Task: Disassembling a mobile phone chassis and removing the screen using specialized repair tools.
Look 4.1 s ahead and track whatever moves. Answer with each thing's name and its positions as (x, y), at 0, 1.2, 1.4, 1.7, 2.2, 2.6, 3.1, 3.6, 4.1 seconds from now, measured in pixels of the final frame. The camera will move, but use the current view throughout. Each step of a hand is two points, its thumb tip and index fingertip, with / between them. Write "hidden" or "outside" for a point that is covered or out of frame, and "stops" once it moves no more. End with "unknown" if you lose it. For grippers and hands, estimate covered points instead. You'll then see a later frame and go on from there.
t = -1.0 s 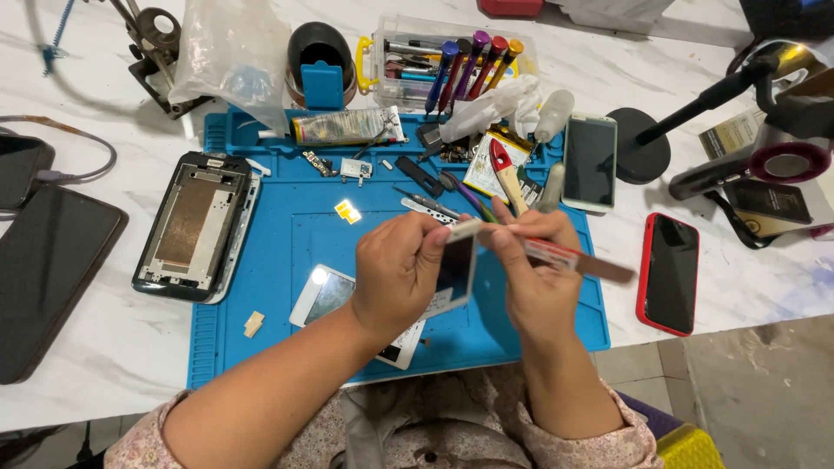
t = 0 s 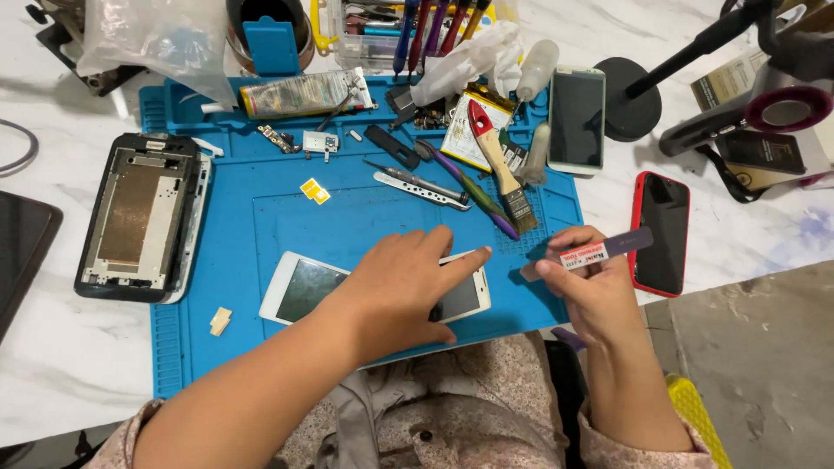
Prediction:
white smartphone with dark screen: (450, 292) (444, 266) (447, 270) (451, 276) (450, 277) (452, 275) (452, 274) (445, 273) (410, 234)
flat metal pry tool with red-and-white label: (586, 254) (531, 262) (517, 264) (504, 254) (489, 264) (585, 253) (586, 251) (473, 278) (517, 223)
left hand: (449, 337)/(485, 250) (441, 298)/(450, 238) (445, 301)/(453, 235) (453, 304)/(453, 240) (450, 304)/(449, 241) (452, 307)/(448, 241) (452, 301)/(446, 238) (447, 302)/(454, 233) (413, 197)/(453, 185)
right hand: (538, 264)/(553, 246) (525, 271)/(534, 253) (529, 275)/(531, 262) (518, 261)/(519, 253) (508, 260)/(514, 272) (500, 257)/(505, 274) (498, 263)/(499, 272) (477, 271)/(478, 269) (508, 235)/(520, 217)

